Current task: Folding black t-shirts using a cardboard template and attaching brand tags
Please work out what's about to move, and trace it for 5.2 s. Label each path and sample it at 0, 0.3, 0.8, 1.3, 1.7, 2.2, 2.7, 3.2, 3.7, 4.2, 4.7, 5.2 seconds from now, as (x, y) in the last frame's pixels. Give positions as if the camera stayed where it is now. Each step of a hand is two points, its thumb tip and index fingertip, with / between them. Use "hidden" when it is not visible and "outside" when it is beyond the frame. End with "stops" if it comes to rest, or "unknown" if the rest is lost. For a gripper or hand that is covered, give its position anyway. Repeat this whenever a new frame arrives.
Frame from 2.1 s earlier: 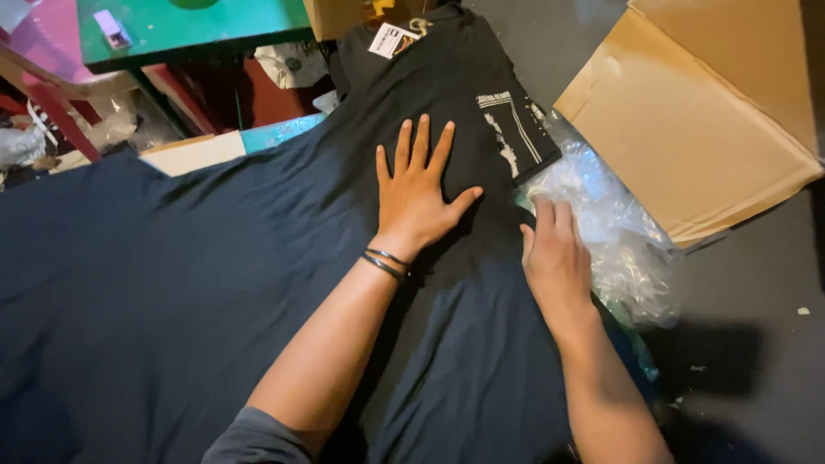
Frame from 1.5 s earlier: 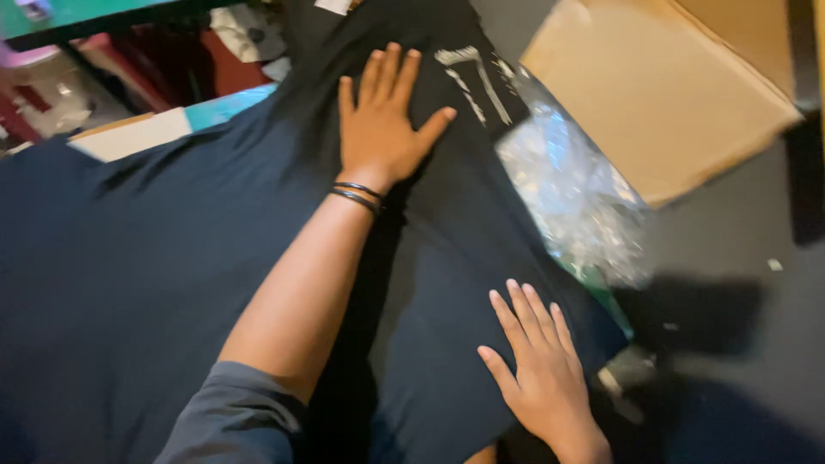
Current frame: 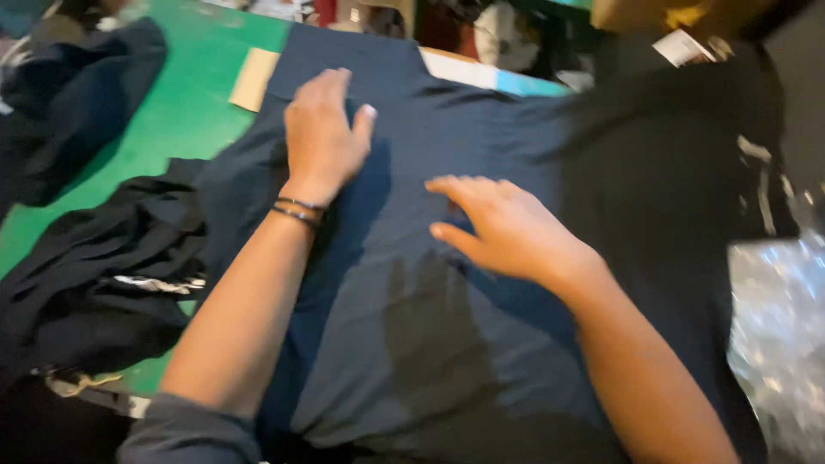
large plain black t-shirt: (483, 296) (483, 296) (470, 299) (476, 298) (479, 291) (474, 286) (473, 295) (471, 293) (419, 190) (421, 232) stops
cardboard folding template: (451, 70) (451, 70) (451, 70) (451, 70) (388, 83) (414, 54) (398, 45) outside (561, 286) (484, 319) stops
left hand: (369, 114)/(347, 75) (291, 102)/(233, 72) (362, 120)/(356, 99) (364, 122)/(359, 83) (367, 120)/(365, 97) (361, 115)/(359, 89) (391, 157)/(388, 146) (354, 110)/(346, 82) (332, 104)/(330, 81) (321, 99)/(304, 75) (307, 48)/(296, 37) (343, 76)/(325, 51)
right hand: (437, 232)/(430, 190) (384, 111)/(405, 54) (393, 116)/(381, 120) (456, 95)/(505, 54) (467, 98)/(476, 98) (482, 81)/(488, 64) (474, 56)/(483, 33) outside (668, 277)/(684, 235) (431, 160)/(433, 125) (365, 63)/(373, 59) (360, 73)/(366, 49)

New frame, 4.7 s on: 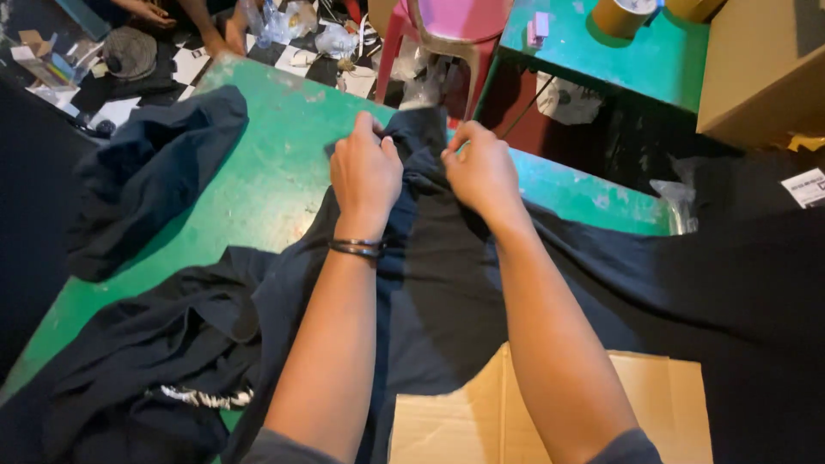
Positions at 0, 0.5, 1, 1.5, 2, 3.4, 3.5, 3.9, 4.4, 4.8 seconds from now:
large plain black t-shirt: (477, 329) (475, 333) (484, 329) (521, 312) (516, 311) (446, 250) (445, 251) (447, 252) (501, 295) (501, 295)
cardboard folding template: (516, 425) (516, 425) (516, 425) (516, 425) (516, 425) (516, 425) (516, 425) (516, 425) (517, 438) (554, 434)
left hand: (387, 145)/(377, 132) (418, 169)/(401, 138) (393, 150)/(377, 115) (486, 193)/(479, 156) (502, 223)/(509, 180) (662, 289)/(690, 247) (659, 289)/(690, 249) (662, 288)/(676, 232) (652, 330)/(678, 273) (463, 413)/(470, 344)
right hand: (443, 159)/(451, 156) (437, 172)/(445, 143) (438, 171)/(452, 125) (573, 256)/(594, 215) (589, 252)/(624, 232) outside (815, 238)/outside outside outside outside

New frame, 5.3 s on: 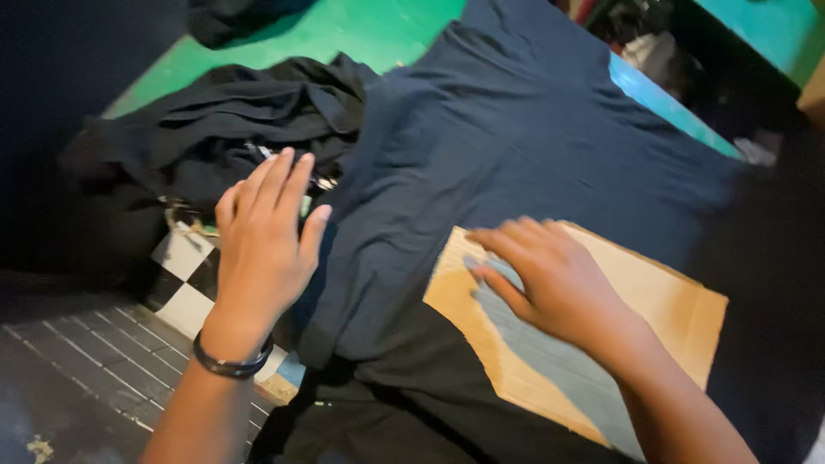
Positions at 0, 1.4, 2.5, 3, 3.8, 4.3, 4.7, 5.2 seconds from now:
large plain black t-shirt: (541, 200) (563, 195) (488, 184) (495, 162) (480, 160) stops
cardboard folding template: (574, 342) (574, 342) (574, 342) (574, 342) (569, 317) (551, 304) (484, 234) (472, 238)
crumpled black t-shirt with white print and tag: (226, 135) (221, 120) (235, 106) stops
left hand: (325, 212)/(311, 158) (350, 105)/(338, 29) (296, 243)/(259, 216) (314, 237)/(294, 200) (306, 231)/(317, 201) (306, 234)/(314, 199) (296, 226)/(292, 185) (322, 224)/(324, 187)
right hand: (474, 273)/(468, 242) (405, 150)/(406, 98) (428, 26)/(435, 19) (481, 8)/outside (446, 324)/(459, 235) (406, 294)/(423, 200) (329, 208)/(346, 136) (460, 260)/(478, 196)

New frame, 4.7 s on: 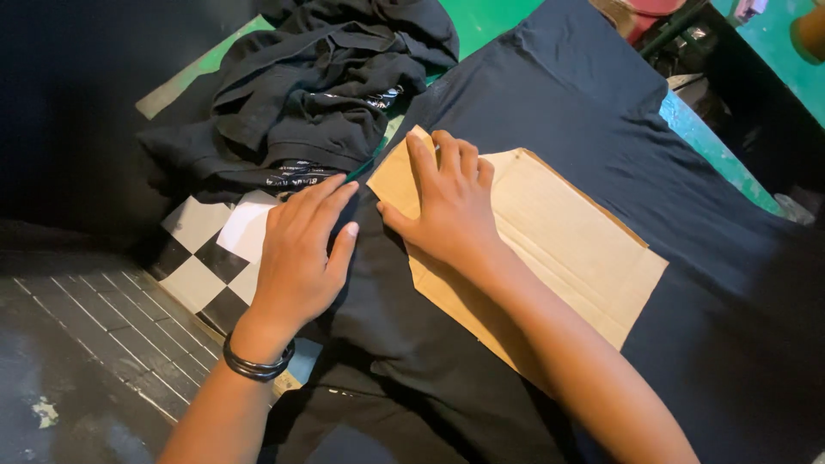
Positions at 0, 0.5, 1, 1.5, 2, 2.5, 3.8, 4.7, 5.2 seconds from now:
cardboard folding template: (528, 258) (520, 260) (527, 260) (526, 265) (524, 266) (525, 265) (525, 277) stops
left hand: (353, 226)/(356, 185) (378, 227)/(387, 191) (479, 251)/(492, 191) (476, 257)/(494, 195) (478, 257)/(493, 197) (480, 251)/(492, 195) (447, 310)/(459, 248) (474, 274)/(481, 195) (473, 441)/(487, 417)
right hand: (383, 212)/(412, 142) (507, 281)/(533, 220) (596, 321)/(634, 275) (603, 324)/(644, 277) (602, 321)/(645, 275) (603, 321)/(644, 275) outside/(510, 412) (468, 460)/(497, 420) outside/(473, 437)

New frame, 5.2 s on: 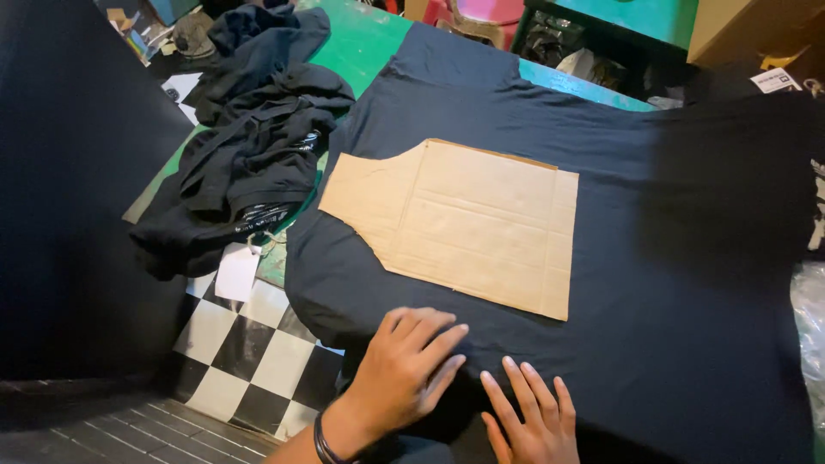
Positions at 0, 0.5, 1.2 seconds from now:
left hand: (462, 353)/(464, 329) (459, 352)/(445, 353) (456, 352)/(445, 351)
right hand: (483, 412)/(483, 376) (496, 422)/(498, 389) (537, 412)/(524, 386)

